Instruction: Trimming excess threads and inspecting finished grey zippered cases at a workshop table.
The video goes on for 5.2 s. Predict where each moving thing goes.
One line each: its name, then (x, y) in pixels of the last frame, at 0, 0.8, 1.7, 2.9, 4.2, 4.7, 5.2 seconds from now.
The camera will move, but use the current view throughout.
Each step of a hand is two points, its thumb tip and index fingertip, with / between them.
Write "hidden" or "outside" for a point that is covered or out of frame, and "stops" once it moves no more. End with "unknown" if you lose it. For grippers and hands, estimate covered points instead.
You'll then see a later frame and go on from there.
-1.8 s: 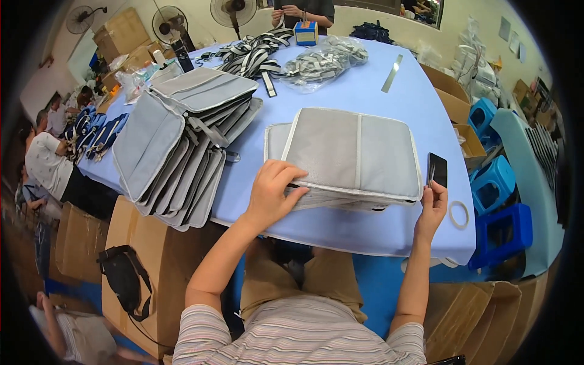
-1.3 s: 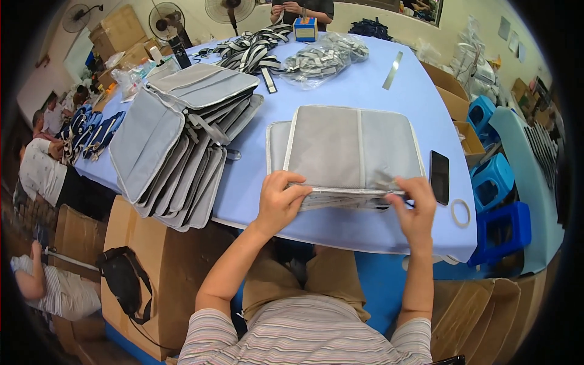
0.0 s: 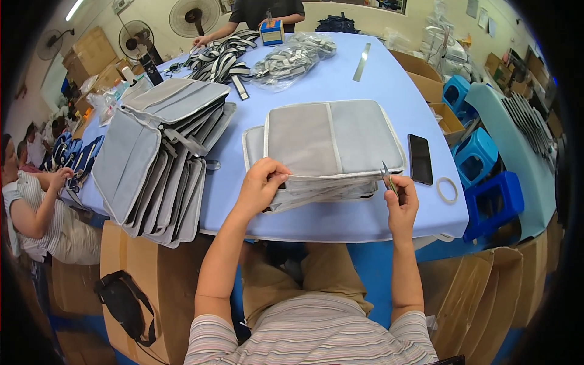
grey zippered case: (332, 140) (330, 143) (328, 145) (265, 79) (334, 98) (278, 187) (338, 103)
small metal thread snips: (390, 181) (400, 182) (382, 183) (413, 140) (419, 119) (364, 108) (431, 165)
left hand: (285, 176)/(286, 175) (345, 175)/(342, 164) (348, 189)/(346, 157) (207, 93)/(220, 82) (280, 104)/(296, 94) (310, 109)/(323, 106) (237, 165)/(242, 164)
right hand: (385, 190)/(390, 179) (399, 188)/(406, 175) (385, 189)/(390, 177) (402, 139)/(389, 138) (408, 114)/(408, 115) (346, 112)/(347, 111) (423, 153)/(423, 147)

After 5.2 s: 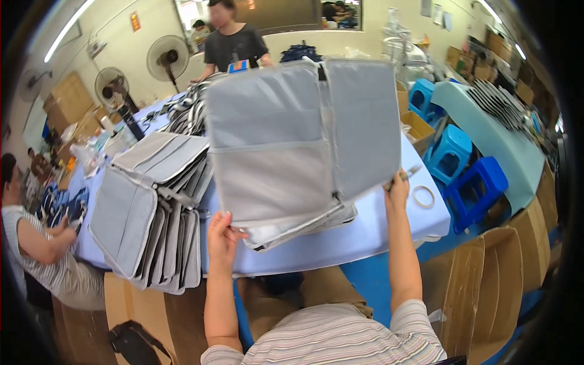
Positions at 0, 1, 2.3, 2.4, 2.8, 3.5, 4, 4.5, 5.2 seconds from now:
grey zippered case: (308, 141) (307, 191) (308, 188) (308, 188) (310, 188) (306, 190) (181, 133) (131, 185) (131, 185)
grey zippered case: (297, 226) (297, 226) (297, 226) (297, 226) (297, 226) (297, 226) (297, 226) (297, 226) (287, 197)
small metal thread snips: (404, 177) (406, 199) (410, 211) (410, 211) (411, 211) (422, 204) (350, 117) (277, 134) (359, 200)
left hand: (227, 213)/(231, 212) (231, 247)/(240, 245) (305, 203)/(314, 198) (304, 205)/(313, 200) (306, 205)/(307, 203) (242, 237)/(236, 237) (123, 234)/(130, 232) (108, 265)/(112, 272) (290, 238)/(287, 234)
right hand: (394, 169)/(393, 162) (395, 196)/(392, 191) (397, 208)/(396, 203) (397, 208)/(396, 203) (397, 208)/(396, 203) (411, 199)/(412, 191) (335, 112)/(340, 98) (265, 147)/(265, 135) (346, 211)/(347, 191)

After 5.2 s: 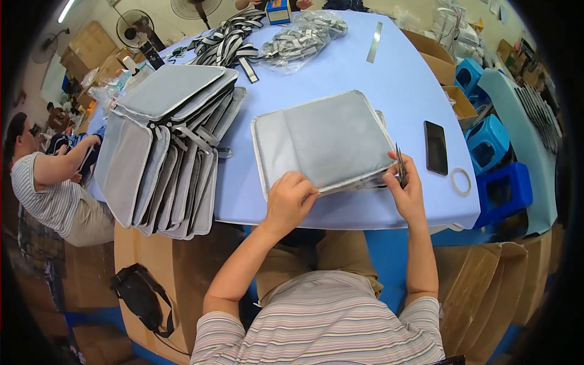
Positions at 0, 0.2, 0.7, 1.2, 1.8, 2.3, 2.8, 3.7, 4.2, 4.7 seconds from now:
small metal thread snips: (401, 167) (380, 181) (334, 195) (341, 183) (396, 173) (382, 178) (385, 186) (381, 180) (382, 184) (353, 219)
left hand: (316, 193)/(314, 188) (307, 187)/(301, 188) (295, 179)/(288, 181) (302, 195)/(297, 196) (359, 183)/(356, 177) (357, 172)/(350, 172) (343, 180)/(341, 178) (340, 178)/(338, 178) stops
right hand: (384, 175)/(389, 153) (370, 187)/(377, 167) (332, 199)/(338, 186) (346, 188)/(354, 179) (399, 181)/(406, 171) (385, 184)/(393, 176) (388, 190)/(393, 177) (388, 185)/(391, 177) (383, 186)/(384, 179) (359, 225)/(359, 212)

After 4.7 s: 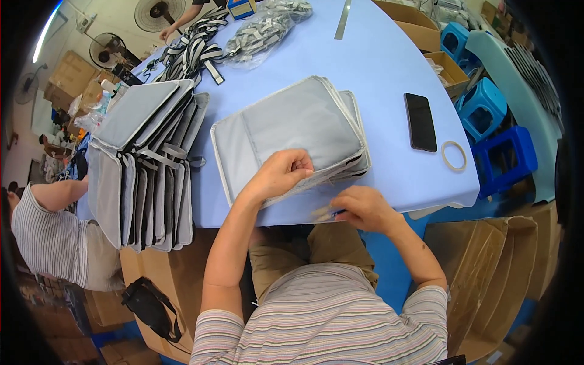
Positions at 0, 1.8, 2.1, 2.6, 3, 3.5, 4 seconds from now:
small metal thread snips: (330, 214) (329, 194) (318, 189) (350, 191) (348, 180) (356, 211) (400, 172)
left hand: (307, 173)/(306, 173) (310, 173)/(307, 173) (310, 171)/(308, 171) (322, 171)/(321, 167) stops
right hand: (338, 219)/(335, 206) (334, 201)/(339, 188) (325, 197)/(329, 186) (346, 196)/(349, 178) (349, 173)/(346, 169) (360, 207)/(352, 204) (386, 169)/(388, 173)

